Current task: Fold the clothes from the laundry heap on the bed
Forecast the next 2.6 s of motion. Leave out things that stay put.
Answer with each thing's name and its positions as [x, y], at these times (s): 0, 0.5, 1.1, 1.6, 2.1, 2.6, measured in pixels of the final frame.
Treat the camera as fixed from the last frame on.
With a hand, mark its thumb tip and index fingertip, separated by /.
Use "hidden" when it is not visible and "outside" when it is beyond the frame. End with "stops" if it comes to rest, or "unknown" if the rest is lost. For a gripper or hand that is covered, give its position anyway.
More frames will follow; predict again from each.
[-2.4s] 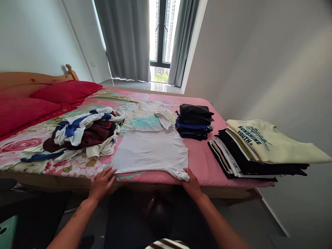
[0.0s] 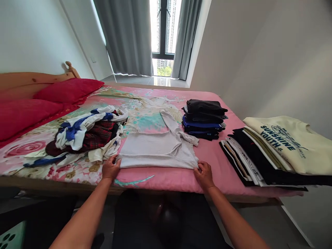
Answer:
white long-sleeved shirt: [158, 149] [161, 150] [160, 147] [169, 149] stops
left hand: [120, 160]/[119, 155] [126, 160]/[130, 156] [155, 161]/[153, 154] unknown
right hand: [196, 168]/[195, 167] [196, 167]/[196, 167] [199, 164]/[197, 163] [201, 165]/[199, 164] [203, 165]/[200, 164] [201, 168]/[202, 163]

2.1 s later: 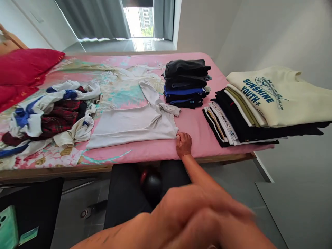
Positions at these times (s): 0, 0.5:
left hand: [179, 198]/[180, 181] [158, 142]/[158, 135]

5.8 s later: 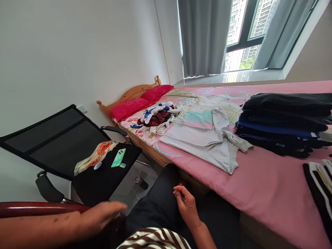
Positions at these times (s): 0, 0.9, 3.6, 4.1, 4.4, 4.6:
crumpled white tissue: hidden [169, 166] hidden hidden hidden [152, 146]
left hand: [126, 207]/[129, 201] [171, 165]/[178, 160] unknown
right hand: [176, 190]/[173, 190] [172, 166]/[174, 169] [195, 149]/[204, 145] [194, 148]/[203, 143] [187, 142]/[196, 138] [182, 138]/[190, 133]

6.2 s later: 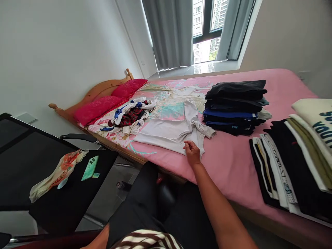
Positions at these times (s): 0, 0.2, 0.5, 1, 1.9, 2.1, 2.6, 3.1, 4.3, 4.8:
white long-sleeved shirt: [171, 135] [171, 135] [171, 135] [166, 132] [164, 128] [163, 129] [169, 131] [168, 133] [170, 132] [172, 133]
right hand: [187, 144]/[185, 143] [195, 146]/[193, 143] [195, 150]/[194, 147] [181, 149]/[178, 145] [181, 150]/[179, 142] stops

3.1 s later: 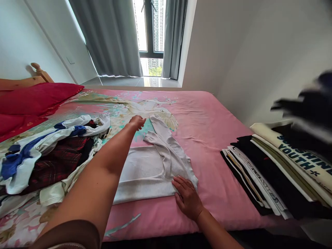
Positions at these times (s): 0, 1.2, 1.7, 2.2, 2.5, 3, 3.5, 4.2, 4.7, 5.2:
white long-sleeved shirt: [151, 172] [153, 170] [155, 170] [155, 170] [154, 169] [165, 208] [152, 220] [142, 182] [142, 183] [139, 198]
left hand: [147, 121]/[145, 124] [145, 139]/[145, 136] [147, 137]/[146, 136] [149, 138]/[149, 135] [154, 127]/[153, 126] [174, 101]/[167, 97] [180, 122]/[174, 117] [84, 228]/[89, 229] [95, 211]/[93, 214] [94, 223]/[91, 203]

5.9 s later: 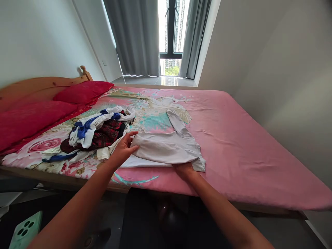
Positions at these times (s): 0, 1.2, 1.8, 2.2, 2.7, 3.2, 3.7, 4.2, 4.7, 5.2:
white long-sleeved shirt: [166, 148] [164, 148] [164, 148] [163, 149] [162, 148] [162, 148] [162, 148] [162, 148] [162, 148] [166, 155]
left hand: [141, 148]/[138, 134] [131, 155]/[130, 151] [132, 154]/[130, 150] [130, 150]/[130, 146] [144, 158]/[149, 155] [154, 161]/[154, 152] [151, 163]/[147, 152] [128, 166]/[135, 159] [128, 163]/[136, 158] [129, 171]/[137, 164]
right hand: [172, 162]/[173, 149] [190, 166]/[188, 162] [196, 163]/[192, 160] [196, 164]/[192, 164] [177, 157]/[172, 156] [168, 156]/[166, 150] [171, 163]/[172, 153] [201, 169]/[191, 161] [201, 165]/[193, 161] [200, 176]/[193, 168]

